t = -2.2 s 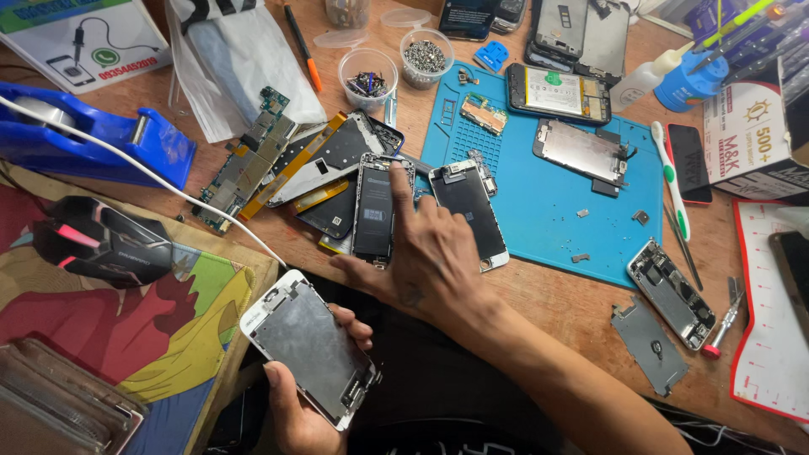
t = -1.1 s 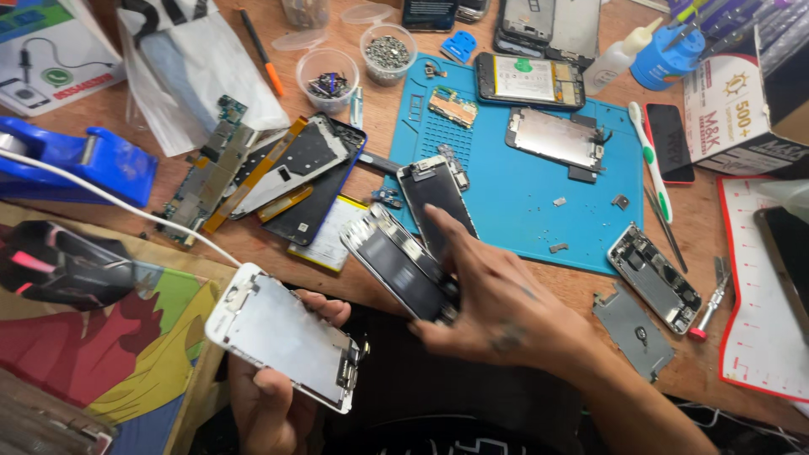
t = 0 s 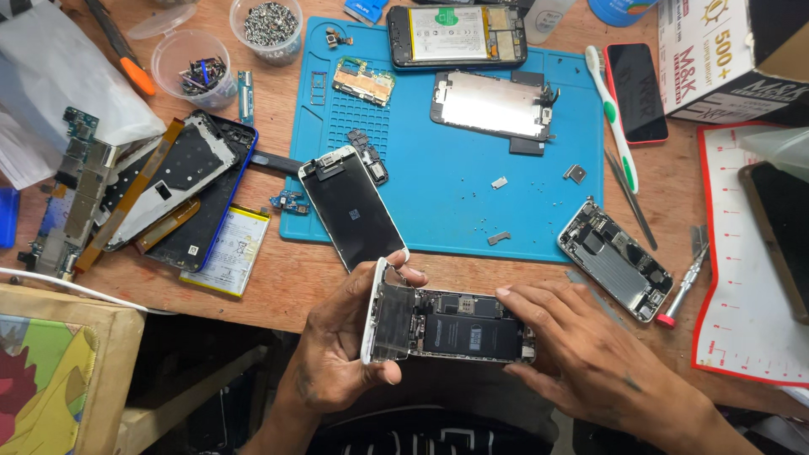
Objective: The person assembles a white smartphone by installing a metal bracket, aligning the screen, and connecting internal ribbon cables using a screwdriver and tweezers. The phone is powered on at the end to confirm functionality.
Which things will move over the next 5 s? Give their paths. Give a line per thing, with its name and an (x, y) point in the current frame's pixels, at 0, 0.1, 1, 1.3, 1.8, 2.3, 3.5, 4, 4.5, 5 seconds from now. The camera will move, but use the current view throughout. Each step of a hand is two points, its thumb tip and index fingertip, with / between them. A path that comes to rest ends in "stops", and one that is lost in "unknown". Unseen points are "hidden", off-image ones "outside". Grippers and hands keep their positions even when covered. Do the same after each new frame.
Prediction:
white phone screen with metal backplate: (387, 313) (384, 311) (402, 319) (400, 321) (401, 320) (402, 321) (409, 337) (400, 341) stops
open phone body with black battery: (470, 326) (470, 326) (472, 326) (473, 326) (474, 326) (475, 326) (487, 325) stops
left hand: (394, 383)/(398, 260) (392, 379)/(394, 259) (413, 385)/(412, 258) (410, 387)/(411, 259) (412, 384)/(412, 259) (413, 388)/(413, 260) (425, 395)/(417, 275) (417, 394)/(411, 278) stops
right hand: (506, 373)/(500, 293) (499, 370)/(496, 303) (451, 372)/(449, 311) (451, 372)/(452, 308) (449, 370)/(445, 313) (445, 371)/(447, 314) (440, 369)/(447, 307) (442, 366)/(448, 313) stops

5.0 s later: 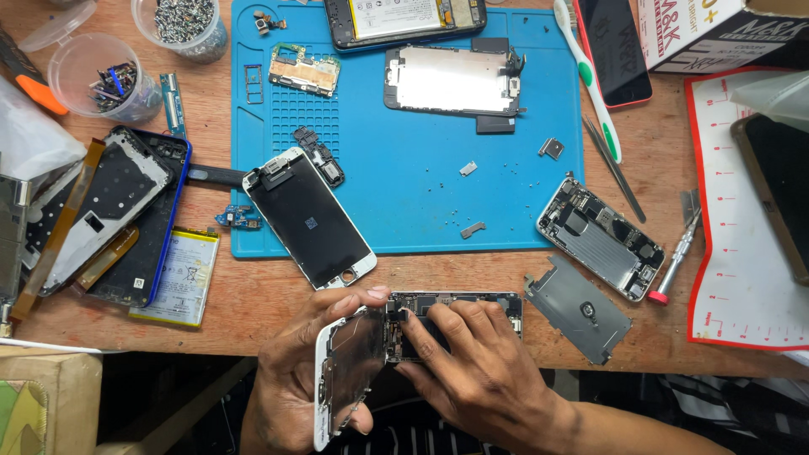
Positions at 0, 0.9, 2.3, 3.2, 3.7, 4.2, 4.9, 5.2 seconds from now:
white phone screen with metal backplate: (349, 370) (351, 366) (353, 365) (360, 368) (366, 370) (364, 369) (363, 368) (354, 363)
left hand: (368, 421)/(358, 297) (366, 418)/(356, 295) (370, 418)/(366, 293) (381, 418)/(370, 297) (387, 418)/(375, 300) (386, 416)/(374, 301) (383, 417)/(374, 300) (369, 412)/(365, 296)

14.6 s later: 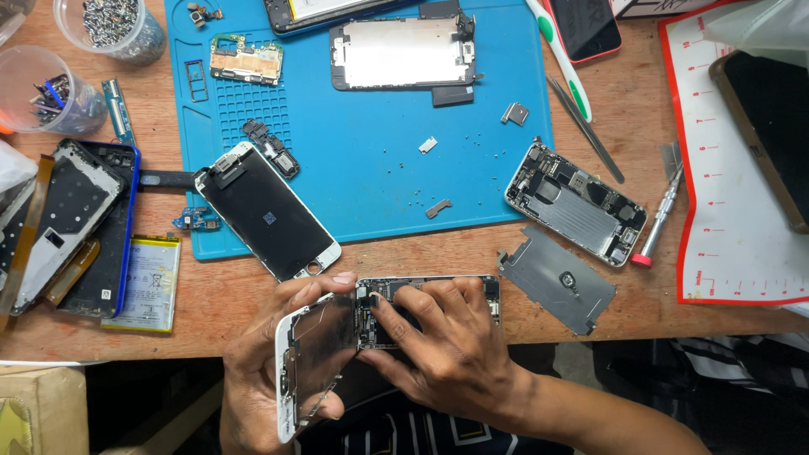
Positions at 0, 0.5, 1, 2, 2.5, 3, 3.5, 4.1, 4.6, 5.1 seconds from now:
left hand: (341, 402)/(322, 282) (338, 401)/(320, 284) (343, 410)/(325, 285) (354, 398)/(329, 288) (351, 395)/(326, 286) (355, 404)/(332, 288) (358, 407)/(336, 291) stops

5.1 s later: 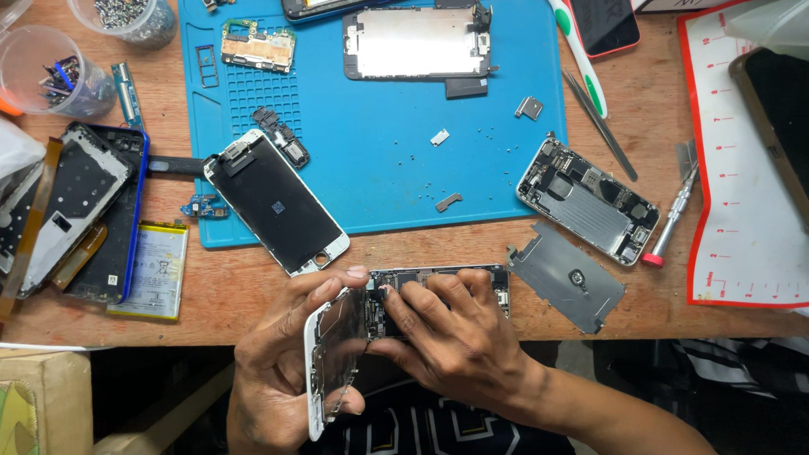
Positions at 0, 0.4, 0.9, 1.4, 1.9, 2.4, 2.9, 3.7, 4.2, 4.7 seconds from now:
white phone screen with metal backplate: (335, 355) (337, 356) (335, 350) (333, 350) (337, 349) (336, 349) (333, 346) (335, 347) (357, 344) (349, 347)
left hand: (367, 397)/(340, 279) (366, 397)/(340, 282) (365, 398)/(338, 274) (365, 391)/(338, 275) (366, 395)/(338, 276) (364, 399)/(339, 276) (361, 396)/(336, 273) (364, 399)/(336, 272) (381, 404)/(357, 273) (379, 404)/(351, 275)

